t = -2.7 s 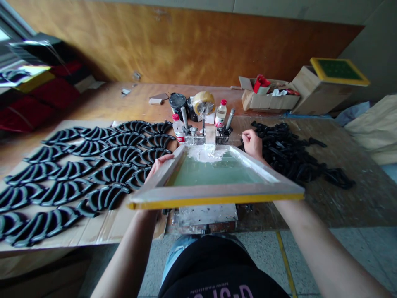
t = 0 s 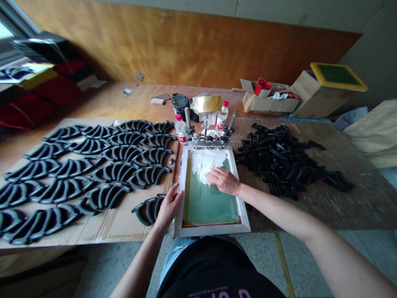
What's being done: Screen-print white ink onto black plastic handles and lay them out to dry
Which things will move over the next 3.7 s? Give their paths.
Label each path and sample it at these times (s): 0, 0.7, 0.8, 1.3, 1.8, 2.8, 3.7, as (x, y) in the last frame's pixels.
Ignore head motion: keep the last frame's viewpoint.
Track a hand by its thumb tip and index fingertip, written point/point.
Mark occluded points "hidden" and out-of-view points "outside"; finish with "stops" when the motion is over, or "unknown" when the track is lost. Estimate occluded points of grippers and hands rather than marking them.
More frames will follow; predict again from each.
screen printing frame with green mesh: (210, 190) (218, 149) (217, 153) (217, 153) (217, 153) (212, 191) (210, 189)
small wooden squeegee: (210, 177) (214, 135) (214, 135) (214, 135) (214, 135) (214, 135) (208, 173)
black plastic handle: hidden (212, 173) (213, 172) (178, 192) (134, 218) stops
black plastic handle: hidden hidden hidden (260, 171) (218, 171) hidden hidden
left hand: (185, 191)/(181, 184) (168, 149)/(177, 145) (188, 166)/(195, 167) unknown
right hand: (214, 177)/(210, 179) (225, 168)/(223, 162) (216, 177)/(215, 174) (262, 173)/(258, 171) (218, 174)/(217, 168) (237, 157)/(235, 153) (214, 174)/(209, 176)

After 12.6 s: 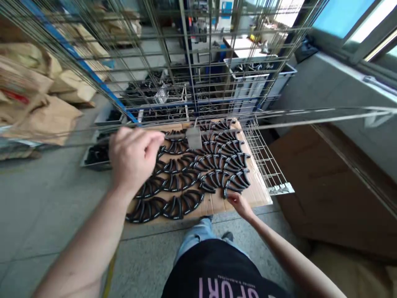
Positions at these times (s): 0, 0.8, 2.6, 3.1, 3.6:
cardboard sheet with rows of black handles: (192, 174) (194, 161) stops
hinged wire rack shelf: (195, 120) (202, 161) (219, 140) stops
bare taped cardboard sheet: (329, 186) (329, 186) (329, 186) (335, 184) (318, 182)
left hand: (160, 138)/(161, 137) (186, 204)/(188, 205) unknown
right hand: (228, 198)/(226, 199) (211, 194)/(209, 193) (355, 196)/(353, 193) (367, 197)/(370, 191) (352, 198)/(348, 200)

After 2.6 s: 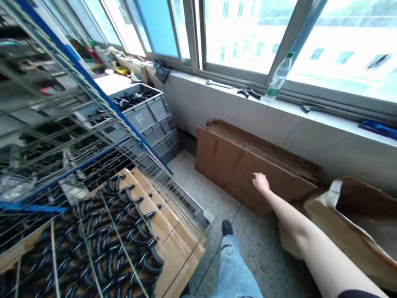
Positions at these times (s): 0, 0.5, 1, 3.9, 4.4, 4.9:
bare taped cardboard sheet: (242, 172) (245, 168) (234, 176) hidden hidden hidden
right hand: (254, 179)/(252, 175) (261, 169)/(260, 162) (254, 180)/(254, 182) unknown

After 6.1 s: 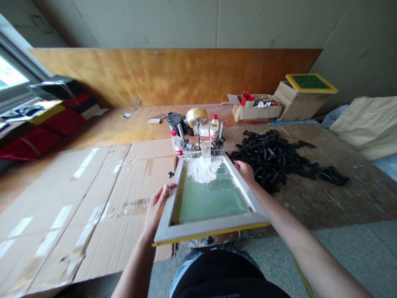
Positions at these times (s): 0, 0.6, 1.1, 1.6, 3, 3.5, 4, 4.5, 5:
screen printing frame with green mesh: (208, 195) (210, 198) (209, 198) (209, 199) (194, 161) (203, 157) (209, 198) stops
small wooden squeegee: (206, 150) (215, 164) (203, 167) (205, 179) (205, 143) (205, 143) (205, 143) (208, 181) (203, 157)
left hand: (169, 186)/(176, 185) (182, 200)/(180, 195) (182, 200)/(180, 195) (182, 200)/(180, 196) (160, 207)/(157, 217) (154, 158)/(167, 165) (180, 199)/(176, 191) (182, 200)/(179, 195) (178, 197)/(175, 190)

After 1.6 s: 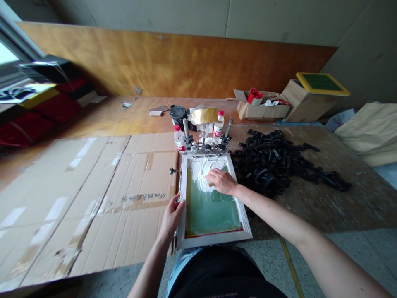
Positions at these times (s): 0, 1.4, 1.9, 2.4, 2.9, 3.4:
screen printing frame with green mesh: (211, 199) (197, 158) (207, 156) (211, 197) stops
small wooden squeegee: (210, 179) (212, 141) (212, 141) (212, 141) (214, 183) (211, 157)
left hand: (185, 200)/(182, 194) (161, 205)/(157, 215) (158, 156)/(172, 164) (184, 199)/(179, 190) (185, 200)/(180, 193) (182, 197)/(178, 189)
right hand: (214, 181)/(211, 182) (246, 178)/(243, 179) (212, 184)/(209, 181) (224, 157)/(224, 148) (215, 186)/(214, 188) (209, 162)/(206, 151)

